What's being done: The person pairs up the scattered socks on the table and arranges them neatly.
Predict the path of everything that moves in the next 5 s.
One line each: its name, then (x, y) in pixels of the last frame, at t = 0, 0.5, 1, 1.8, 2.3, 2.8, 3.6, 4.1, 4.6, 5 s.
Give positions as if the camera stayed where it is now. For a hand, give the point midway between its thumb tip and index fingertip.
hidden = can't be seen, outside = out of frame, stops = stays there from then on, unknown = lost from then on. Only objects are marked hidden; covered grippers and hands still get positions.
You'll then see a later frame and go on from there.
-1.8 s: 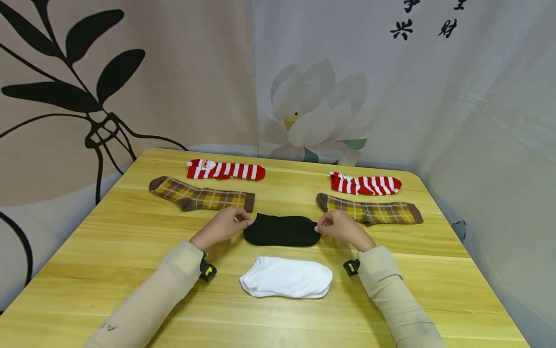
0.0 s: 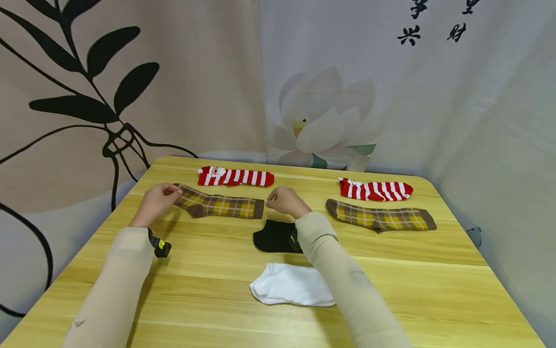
brown and yellow plaid sock: (215, 205) (215, 205) (212, 205) (212, 208) (213, 209) (218, 204) (247, 194) (264, 197) (278, 204) (285, 205)
left hand: (176, 191) (165, 188) (163, 190) (162, 199) (160, 203) (164, 193) (188, 186) (205, 188) (222, 192) (230, 195)
right hand: (261, 203) (254, 199) (253, 204) (255, 213) (254, 210) (259, 196) (292, 186) (310, 191) (324, 198) (330, 202)

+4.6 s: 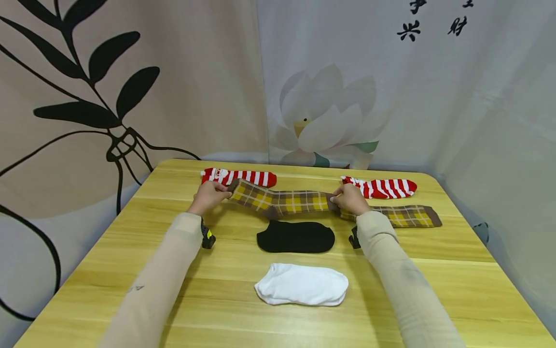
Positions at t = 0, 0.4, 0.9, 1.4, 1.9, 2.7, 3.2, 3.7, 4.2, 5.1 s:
brown and yellow plaid sock: (281, 203) (287, 203) (292, 203) (297, 205) (310, 210) stops
left hand: (224, 194) (233, 196) (238, 200) (237, 201) (247, 193) (298, 192) (315, 193) (332, 193) (342, 199) (343, 207)
right hand: (327, 197) (333, 201) (336, 203) (338, 203) (353, 202) (408, 208) (427, 214) (423, 218) (425, 222) (431, 215)

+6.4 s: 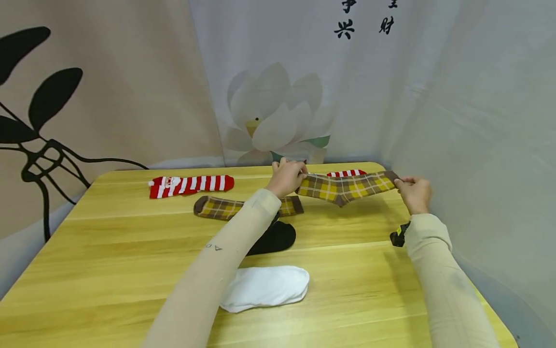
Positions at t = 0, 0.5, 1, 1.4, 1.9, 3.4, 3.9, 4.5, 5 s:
brown and yellow plaid sock: (342, 189) (327, 183) (315, 186) (300, 187) (279, 191) (251, 202) (251, 205) stops
left hand: (302, 175) (286, 172) (272, 174) (256, 177) (235, 181) (204, 193) (205, 195) stops
right hand: (392, 180) (378, 177) (364, 177) (349, 178) (328, 181) (297, 191) (295, 196) (294, 200) (294, 203)

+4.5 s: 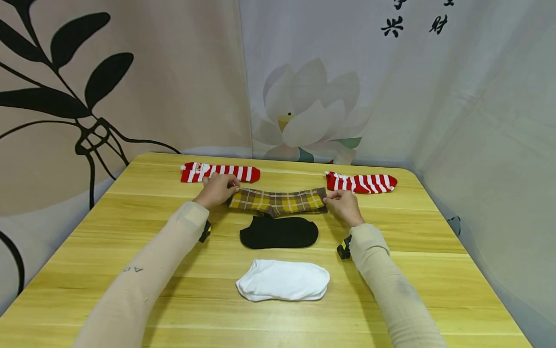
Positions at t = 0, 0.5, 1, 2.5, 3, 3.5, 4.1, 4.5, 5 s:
brown and yellow plaid sock: (277, 203) (277, 202) (275, 201) (269, 201) (266, 201) (260, 190) stops
left hand: (234, 188) (235, 189) (235, 191) (233, 194) (229, 188) (195, 171) (176, 172) (175, 173) (180, 176)
right hand: (320, 200) (319, 202) (319, 204) (319, 206) (320, 203) (299, 184) (274, 175) (259, 176) (255, 178)

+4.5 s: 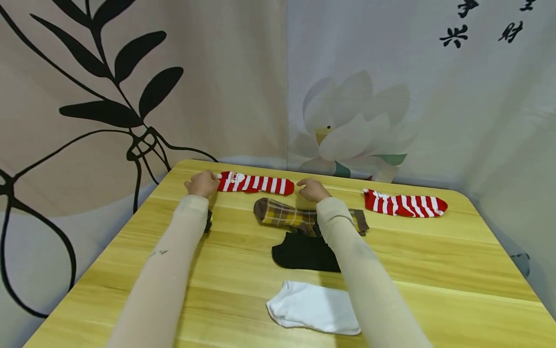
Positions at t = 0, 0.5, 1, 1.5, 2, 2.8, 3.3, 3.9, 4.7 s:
red and white striped Santa sock: (255, 184) (257, 184) (255, 184) (256, 185) (259, 181) (276, 177) (297, 180) (316, 187) (321, 194)
left hand: (212, 180) (216, 183) (214, 185) (214, 187) (215, 182) (231, 178) (250, 180) (271, 186) (278, 192)
right hand: (293, 188) (289, 190) (285, 189) (289, 187) (293, 180) (313, 180) (332, 186) (351, 193) (352, 200)

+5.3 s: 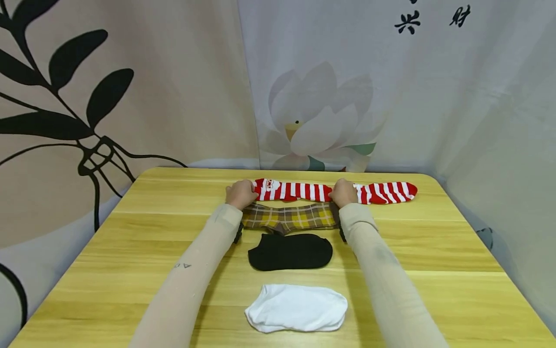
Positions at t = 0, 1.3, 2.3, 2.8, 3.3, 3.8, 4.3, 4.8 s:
left hand: (249, 195) (270, 175) (322, 184) (333, 194) (335, 197) (336, 198) (335, 196) (336, 189)
right hand: (328, 196) (344, 182) (414, 191) (411, 192) (406, 194) (410, 200) (417, 195) (422, 185)

